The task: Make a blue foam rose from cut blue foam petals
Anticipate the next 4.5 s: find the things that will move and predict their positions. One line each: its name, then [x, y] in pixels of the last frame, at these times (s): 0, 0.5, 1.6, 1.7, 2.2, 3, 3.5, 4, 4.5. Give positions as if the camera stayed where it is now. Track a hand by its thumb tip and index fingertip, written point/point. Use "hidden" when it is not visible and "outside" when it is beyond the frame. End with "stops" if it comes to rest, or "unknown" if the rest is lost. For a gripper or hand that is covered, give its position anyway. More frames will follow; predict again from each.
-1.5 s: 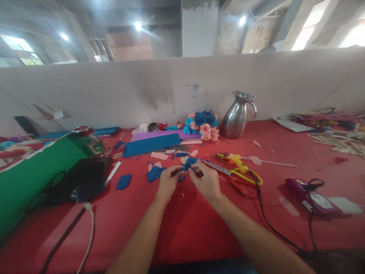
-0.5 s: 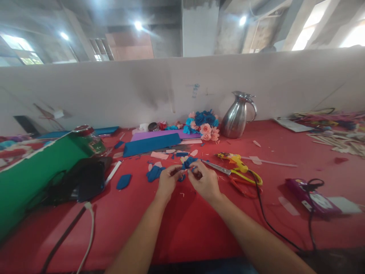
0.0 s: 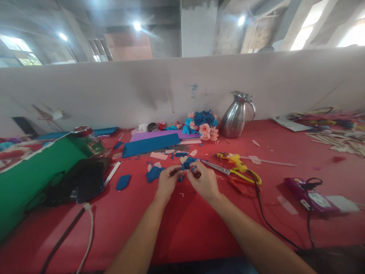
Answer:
small blue foam rose: [185, 166] [185, 166] [185, 165] [185, 165] [186, 164] [185, 165] [165, 156] [156, 157] [168, 158]
left hand: [185, 171]/[185, 168] [185, 171]/[185, 168] [184, 171]/[184, 168] [184, 171]/[183, 168] [184, 171]/[183, 169] [184, 172]/[184, 169] [164, 163]/[164, 160] [157, 162]/[157, 160] [169, 164]/[168, 161]
right hand: [189, 171]/[189, 170] [191, 169]/[190, 172] [188, 171]/[188, 170] [188, 172]/[188, 172] [190, 170]/[189, 166] [189, 172]/[189, 173] [193, 161]/[191, 161] [172, 162]/[169, 163] [186, 149]/[184, 151]

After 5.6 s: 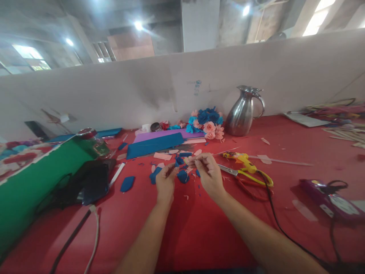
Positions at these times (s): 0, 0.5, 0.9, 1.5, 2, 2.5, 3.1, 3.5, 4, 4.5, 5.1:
small blue foam rose: [180, 161] [177, 160] [176, 160] [175, 161] [176, 161] [175, 161] [177, 163] [179, 164] [184, 165] [184, 165] [187, 166]
long thin stick: [216, 155] [209, 157] [203, 159] [201, 159] [201, 160] [201, 161] [207, 158] [216, 157] [232, 156] [225, 152] [239, 148]
left hand: [179, 167]/[177, 164] [178, 167]/[177, 165] [181, 167]/[178, 167] [181, 168]/[179, 168] [181, 168]/[179, 168] [182, 168]/[178, 168] [183, 169]/[182, 167] [183, 170]/[184, 168] [185, 170]/[185, 168] stops
right hand: [197, 161]/[197, 163] [200, 157]/[202, 159] [196, 160]/[198, 161] [197, 161]/[199, 162] [199, 161]/[201, 161] [197, 163]/[198, 164] [202, 161]/[203, 162] [205, 161]/[205, 161] [201, 163]/[197, 164] stops

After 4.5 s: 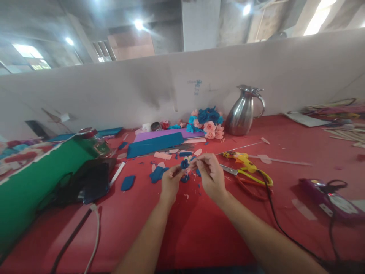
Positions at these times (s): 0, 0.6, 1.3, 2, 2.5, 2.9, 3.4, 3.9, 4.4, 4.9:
long thin stick: [225, 151] [239, 147] [235, 153] [232, 152] [236, 154] [234, 149] [236, 153] [235, 155] [235, 156] [241, 149]

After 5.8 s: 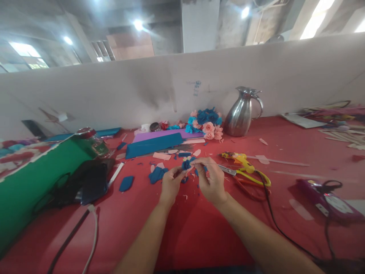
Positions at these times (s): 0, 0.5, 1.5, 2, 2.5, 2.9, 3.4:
long thin stick: [242, 168] [248, 155] [232, 130] [235, 148] [240, 158] [252, 145] [218, 150]
right hand: [198, 166]/[192, 166] [199, 163]/[194, 164] [196, 163]/[193, 164] [208, 158]/[206, 157] [203, 161]/[198, 161] [200, 162]/[196, 163] [212, 154]/[211, 155]

